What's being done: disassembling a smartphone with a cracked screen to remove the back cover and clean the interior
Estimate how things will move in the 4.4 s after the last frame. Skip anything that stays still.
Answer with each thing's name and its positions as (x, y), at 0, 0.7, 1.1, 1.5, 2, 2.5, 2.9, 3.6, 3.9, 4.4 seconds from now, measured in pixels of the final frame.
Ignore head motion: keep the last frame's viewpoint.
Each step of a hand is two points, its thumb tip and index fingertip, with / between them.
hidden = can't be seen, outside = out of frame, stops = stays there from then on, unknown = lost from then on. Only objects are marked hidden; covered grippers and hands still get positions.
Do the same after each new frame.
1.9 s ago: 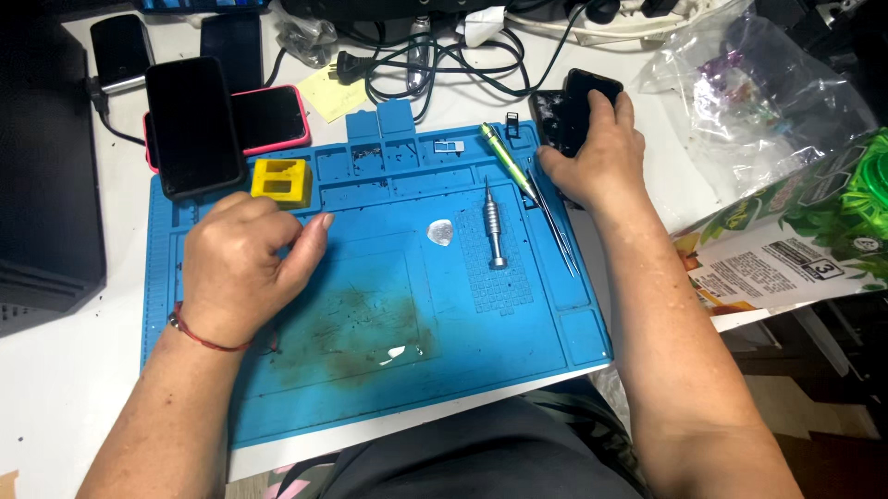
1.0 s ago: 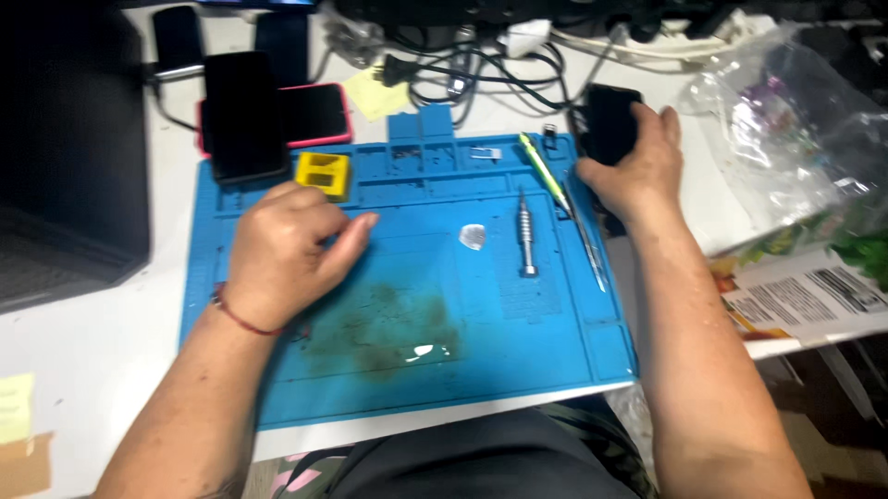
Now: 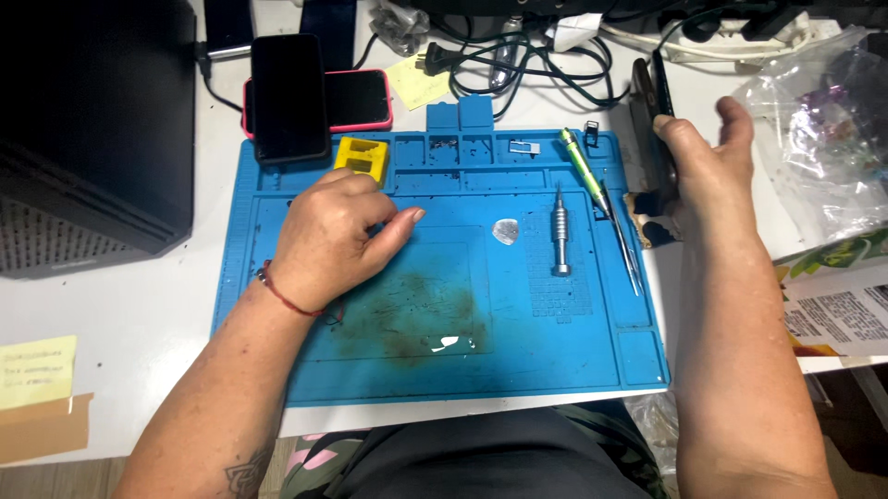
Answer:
black phone display panel: (665, 104) (687, 90) (669, 118) (678, 112) (611, 111) (463, 192) (427, 211) (395, 219) (421, 226) (451, 317)
blue smartphone with cracked screen: (648, 128) (667, 130) (657, 122) (661, 150) (661, 150) (661, 150) (661, 150) (651, 120) (562, 160) (447, 224)
yellowed clear phone case: hidden (653, 131) hidden hidden hidden (662, 153) (662, 153) (650, 120) (563, 159) (450, 223)
left hand: (418, 213)/(387, 228) (417, 214)/(390, 225) (418, 216)/(392, 227) (420, 218)/(396, 225) (419, 217)/(404, 221) (444, 219)/(422, 160) (405, 194)/(407, 150) (378, 158)/(422, 199) (406, 178)/(428, 176) (422, 192)/(442, 175)
right hand: (667, 119)/(720, 99) (682, 105)/(668, 119) (640, 137)/(679, 111) (670, 132)/(692, 102) (678, 117)/(658, 96) (509, 252)/(500, 208) (556, 202)/(581, 118) (649, 112)/(668, 94) (604, 178)/(543, 141) (453, 281)/(492, 171)

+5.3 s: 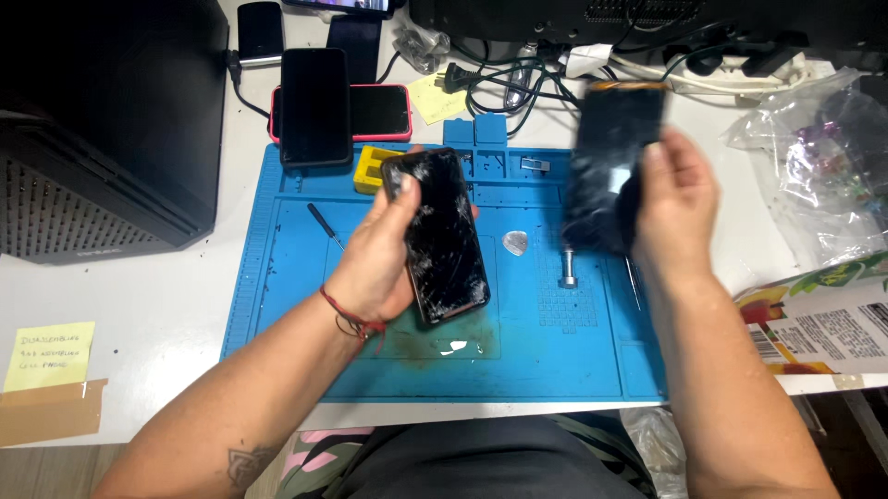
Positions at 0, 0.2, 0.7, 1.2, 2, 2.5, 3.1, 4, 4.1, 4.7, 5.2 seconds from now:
black phone display panel: (612, 166) (667, 158) (652, 164) (659, 170) stops
blue smartphone with cracked screen: (438, 237) (437, 237) (418, 222) (444, 258) (476, 252) (485, 252) (488, 251) (490, 249) (490, 249) (489, 251) (496, 255)
yellowed clear phone case: (438, 237) (437, 236) (418, 223) (444, 258) (472, 249) (479, 249) (482, 247) stops
left hand: (412, 188)/(424, 161) (391, 172)/(413, 162) (378, 156)/(397, 156) (413, 191)/(426, 169) (412, 229)/(447, 201) (418, 239)/(455, 207) (429, 242)/(455, 207) (426, 240)/(452, 201) (426, 237)/(452, 203) (423, 242)/(454, 198) (426, 232)/(458, 203)
right hand: (650, 145)/(659, 128) (711, 141)/(702, 113) (664, 152)/(692, 143) (497, 210)/(483, 187) (520, 245)/(503, 222) (528, 233)/(515, 213) (532, 227)/(520, 209) (539, 219)/(525, 199) (540, 222)/(524, 199) (537, 234)/(517, 202) (542, 242)/(510, 208)

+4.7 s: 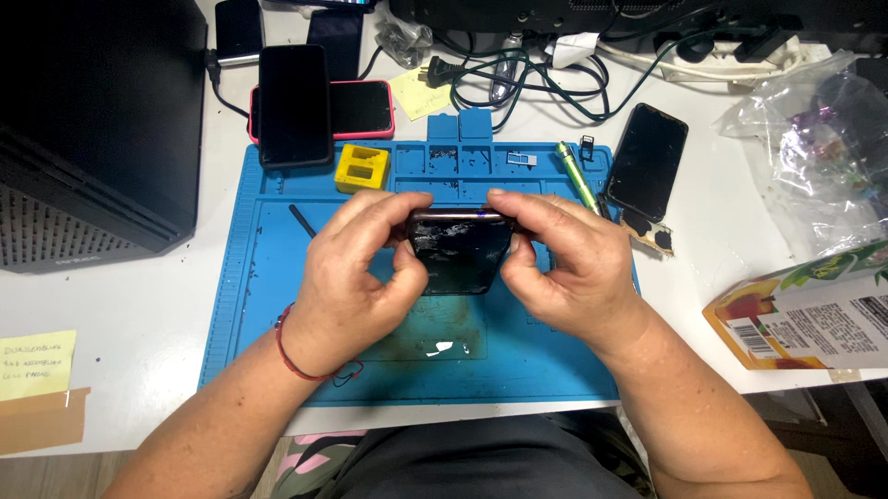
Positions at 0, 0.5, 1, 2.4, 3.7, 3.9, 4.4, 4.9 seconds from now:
blue smartphone with cracked screen: (459, 252) (460, 255) (440, 269) (445, 272) (438, 301) (452, 282) (444, 273) (444, 267)
yellowed clear phone case: (459, 247) (460, 250) (440, 260) (417, 257) (413, 255) (423, 256) stops
left hand: (401, 242)/(429, 197) (402, 232)/(432, 202) (384, 248)/(425, 234) (438, 262)/(451, 218) (450, 265)/(486, 225) (441, 254)/(450, 270) (426, 253)/(469, 221) (407, 280)/(460, 222)
right hand: (517, 232)/(494, 199) (522, 239)/(486, 206) (501, 252)/(462, 222) (400, 349)/(409, 287) (402, 314)/(428, 294) (400, 308)/(430, 300) (411, 319)/(432, 292) (408, 315)/(429, 279)

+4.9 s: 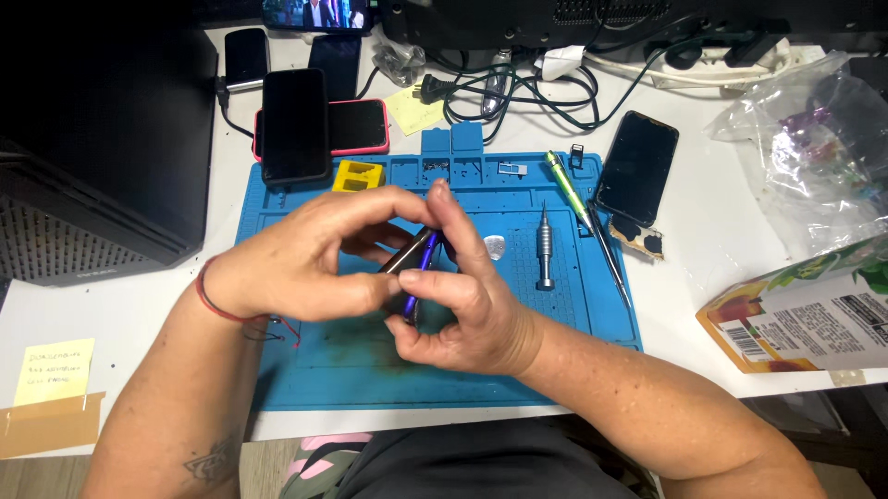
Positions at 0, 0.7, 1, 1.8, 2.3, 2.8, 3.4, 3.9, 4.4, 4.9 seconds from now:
blue smartphone with cracked screen: (423, 269) (408, 306) (410, 310) (426, 268) (446, 273) (502, 231) (481, 251) (467, 269) (471, 274) (411, 218)
yellowed clear phone case: (404, 255) (390, 293) (395, 285) (406, 264) (374, 251) (300, 230) (162, 370) (195, 359) (194, 337) (194, 337)
left hand: (388, 282)/(437, 226) (401, 237)/(413, 245) (403, 232)/(417, 240) (393, 330)/(424, 200) (359, 280)/(374, 172) (208, 208)/(275, 132) (117, 279)/(195, 276) (182, 282)/(166, 264) (441, 344)/(458, 263) (404, 255)/(398, 206)
right hand: (394, 316)/(408, 280) (388, 319)/(398, 291) (387, 318)/(390, 291) (395, 316)/(406, 285) (419, 303)/(430, 243) (524, 213)/(545, 164) (491, 202)/(471, 145) (481, 212)/(459, 183) (488, 216)/(482, 195) (505, 164)/(493, 156)

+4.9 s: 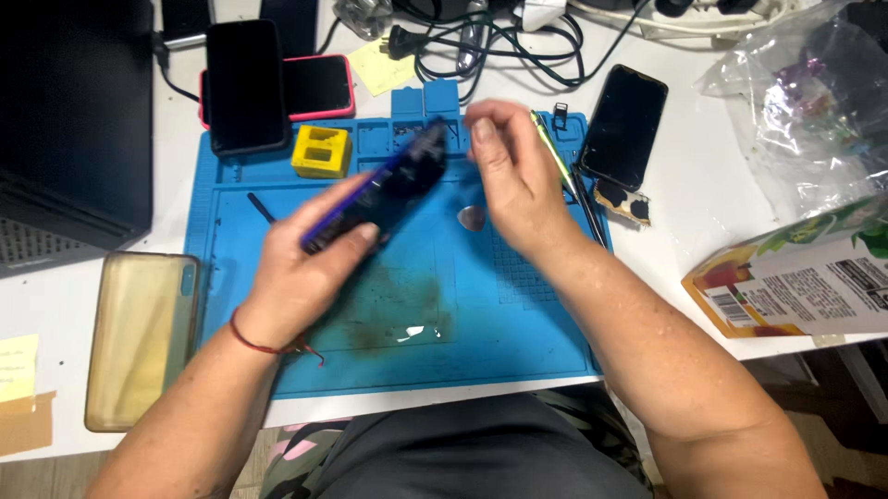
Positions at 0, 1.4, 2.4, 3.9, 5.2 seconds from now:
blue smartphone with cracked screen: (380, 191) (397, 204) (404, 179) (396, 230) (417, 217)
silver pry pick: (472, 218) (474, 218) (433, 203) (399, 227) (384, 246)
left hand: (373, 234)/(365, 178) (381, 234)/(386, 200) (410, 243)/(394, 199) (399, 245)/(405, 219) (396, 248)/(409, 221)
right hand: (482, 128)/(469, 119) (466, 224)/(472, 214) (419, 200)/(435, 204) (401, 231)/(414, 238) (385, 249)/(414, 255)

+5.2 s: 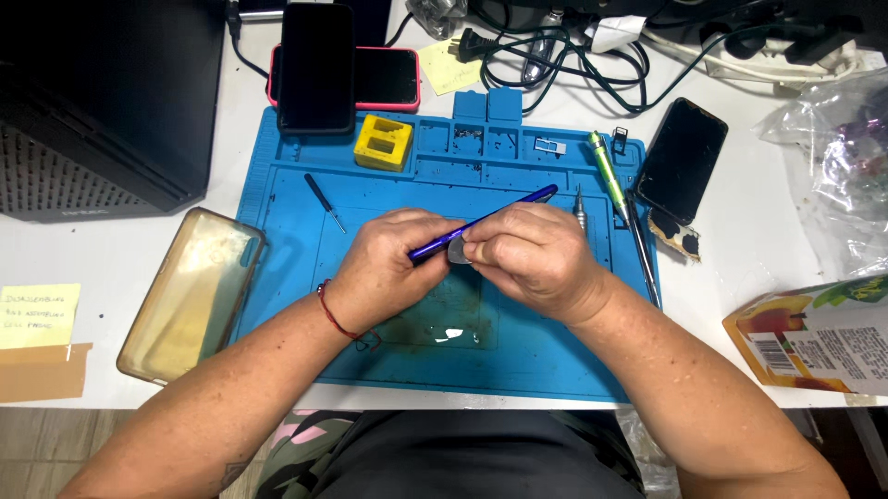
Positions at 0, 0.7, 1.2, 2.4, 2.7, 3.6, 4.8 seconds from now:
blue smartphone with cracked screen: (480, 223) (453, 231) (454, 240) (452, 242) (474, 235) (477, 234) hidden
silver pry pick: (458, 249) (462, 241) (460, 249) (468, 245) (491, 240) (488, 246) hidden
left hand: (454, 252)/(472, 227) (451, 249)/(463, 229) (453, 252)/(466, 241) (464, 256)/(462, 239) (466, 251)/(463, 238) (469, 250)/(466, 238) (480, 252)/(485, 243)
right hand: (455, 251)/(479, 261) (461, 233)/(477, 247) (458, 241)/(477, 248) (469, 249)/(467, 239) (490, 244)/(495, 238) (488, 247)/(497, 240) (495, 236)/(490, 230)

